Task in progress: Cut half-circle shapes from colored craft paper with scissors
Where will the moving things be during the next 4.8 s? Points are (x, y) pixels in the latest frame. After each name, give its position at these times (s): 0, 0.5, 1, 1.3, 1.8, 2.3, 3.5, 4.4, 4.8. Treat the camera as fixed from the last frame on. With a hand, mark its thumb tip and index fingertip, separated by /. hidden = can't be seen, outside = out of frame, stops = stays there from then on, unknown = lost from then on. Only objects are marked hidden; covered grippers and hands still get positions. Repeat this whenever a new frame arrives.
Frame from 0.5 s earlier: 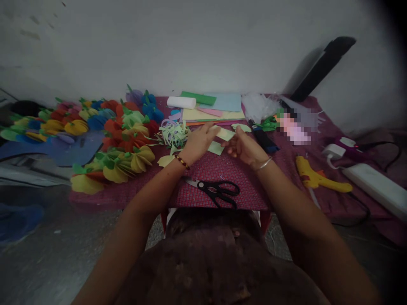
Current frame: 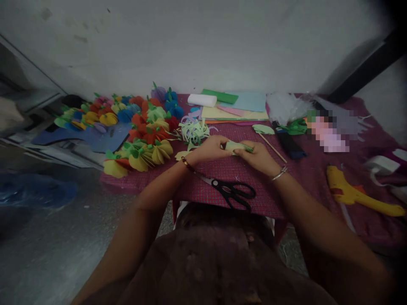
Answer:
yellow half-circle paper template: (233, 147) (228, 155) stops
light green paper piece: (235, 145) (229, 152) (229, 150) (229, 151) (231, 151) (228, 152) (232, 150) (230, 153) (228, 153)
left hand: (230, 153)/(227, 152) (219, 158)/(223, 154) (220, 153)/(219, 155) (219, 153)/(219, 156) (222, 151)/(217, 157) (222, 151)/(217, 156) (222, 150)/(220, 155) (220, 155)/(221, 156) (219, 157)/(219, 159)
right hand: (235, 150)/(237, 154) (235, 161)/(233, 157) (235, 158)/(234, 156) (234, 156)/(233, 155) (237, 151)/(235, 149) (233, 152)/(232, 155) (236, 147)/(237, 151) (231, 158)/(233, 160) (229, 158)/(230, 157)

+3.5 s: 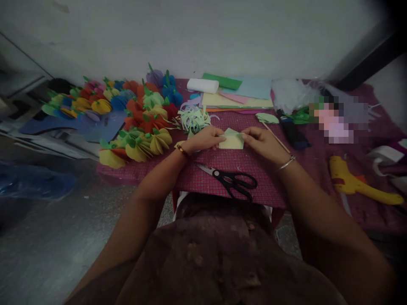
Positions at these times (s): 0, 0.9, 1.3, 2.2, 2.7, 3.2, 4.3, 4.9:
black-handled scissors: (228, 179) (228, 179) (228, 179) (228, 179) (228, 179) (228, 179) (226, 179) (270, 154)
yellow half-circle paper template: (231, 144) (229, 145) (228, 145) (214, 117) (224, 120) (226, 124) (207, 108) (215, 89)
light green paper piece: (235, 139) (232, 142) (230, 143) (218, 111) (227, 113) (229, 116) (210, 98) (218, 73)
left hand: (225, 139)/(222, 145) (221, 144)/(223, 145) (221, 147)/(221, 148) (219, 119)/(211, 122) (230, 123)/(223, 123) (234, 126)/(229, 124) (214, 111)/(207, 109) (226, 89)/(216, 80)
right hand: (239, 136)/(240, 141) (233, 148)/(235, 150) (231, 148)/(232, 147) (239, 172)/(237, 166) (244, 124)/(248, 125) (235, 124)/(239, 131) (243, 193)/(235, 186) (279, 190)/(257, 149)

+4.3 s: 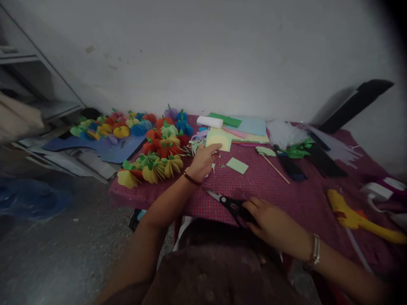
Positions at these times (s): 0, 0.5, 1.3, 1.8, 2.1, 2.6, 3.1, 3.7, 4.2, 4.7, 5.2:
black-handled scissors: (233, 206) (274, 183) (259, 176) (258, 176) (258, 177) (258, 177) (259, 177) (259, 179) stops
yellow half-circle paper template: (218, 141) (229, 133) (240, 144) (241, 146) (242, 146) (242, 148) (242, 147) (239, 147) (241, 154) stops
light green paper piece: (221, 135) (232, 124) (240, 136) (241, 137) (241, 137) (241, 139) (241, 138) (239, 138) (242, 144) stops
left hand: (223, 145)/(218, 142) (238, 135)/(229, 127) (249, 145)/(240, 142) (250, 147)/(240, 146) (250, 148)/(241, 146) (252, 149)/(242, 148) (251, 149)/(240, 147) (251, 148)/(240, 144) (248, 158)/(244, 152) (252, 161)/(248, 155) (251, 160)/(246, 156)
right hand: (250, 221)/(243, 214) (284, 216)/(261, 178) (262, 190)/(246, 182) (257, 190)/(243, 177) (256, 192)/(246, 172) (258, 192)/(244, 185) (255, 193)/(246, 188) (259, 193)/(248, 190) (270, 197)/(251, 181) (266, 194)/(251, 181) (266, 194)/(255, 186)

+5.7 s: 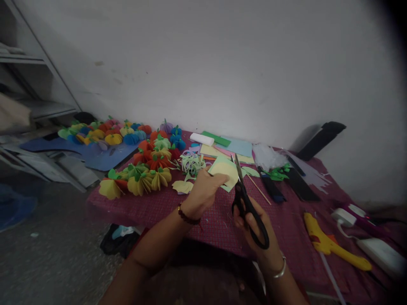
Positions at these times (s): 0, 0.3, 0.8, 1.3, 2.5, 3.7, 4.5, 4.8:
black-handled scissors: (244, 197) (243, 196) (241, 195) (243, 194) (246, 196) (250, 204) (254, 207) (257, 208)
yellow half-circle paper template: (226, 173) (223, 172) (219, 171) (216, 171) (225, 177) (226, 186) (227, 190) (229, 190)
light green paper piece: (225, 164) (222, 163) (217, 162) (214, 163) (222, 168) (225, 177) (227, 181) (229, 181)
left hand: (231, 178)/(228, 175) (230, 176)/(227, 173) (224, 177)/(223, 171) (218, 176)/(219, 171) (227, 184)/(227, 178) (228, 193)/(229, 188) (227, 197)/(229, 193) (229, 198)/(231, 194)
right hand: (246, 212)/(236, 201) (246, 211)/(235, 197) (245, 209)/(237, 194) (246, 207)/(237, 193) (253, 210)/(241, 193) (254, 216)/(242, 201) (259, 220)/(246, 204) (263, 222)/(251, 205)

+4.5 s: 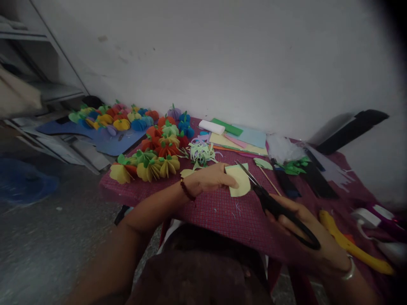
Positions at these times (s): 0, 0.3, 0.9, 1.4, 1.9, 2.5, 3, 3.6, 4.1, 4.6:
black-handled scissors: (269, 202) (272, 203) (276, 206) (279, 212) (271, 209) (267, 208) (267, 209) (270, 210) (269, 211) (267, 212)
yellow half-circle paper template: (240, 181) (242, 182) (239, 186) (238, 192) (237, 198) (240, 199) (241, 200) (236, 199) stops
light green paper piece: (240, 173) (243, 173) (239, 178) (238, 186) (237, 193) (239, 194) (240, 195) (236, 195) stops
left hand: (240, 189)/(242, 185) (242, 191)/(244, 187) (236, 195)/(240, 191) (234, 201)/(239, 196) (233, 205)/(234, 201) (234, 205)/(236, 202) (236, 206)/(241, 205) (230, 203)/(234, 203) stops
right hand: (274, 215)/(259, 197) (279, 218)/(264, 198) (279, 221)/(264, 200) (283, 227)/(269, 204) (281, 222)/(262, 202) (276, 223)/(258, 203) (273, 225)/(257, 204) (273, 225)/(256, 203) (273, 225)/(256, 204) (273, 226)/(255, 207)

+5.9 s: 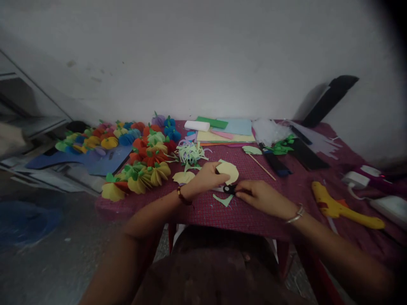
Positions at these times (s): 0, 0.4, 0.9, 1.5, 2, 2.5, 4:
yellow half-circle paper template: (228, 172) (227, 171) (223, 168) (225, 163) (253, 151) (262, 158) (239, 152)
light green paper piece: hidden hidden (218, 170) (227, 145) (255, 138) (255, 150) (255, 150)
left hand: (229, 179)/(230, 175) (234, 178)/(229, 176) (217, 161)/(218, 171) (218, 148)/(215, 149) (249, 136)/(247, 138) (237, 150)/(236, 150) (222, 159)/(230, 153)
right hand: (238, 189)/(236, 191) (228, 167)/(232, 173) (222, 165)/(222, 169) (226, 161)/(226, 162) (250, 149)/(254, 162) (273, 141)/(273, 154) (238, 156)/(240, 160)

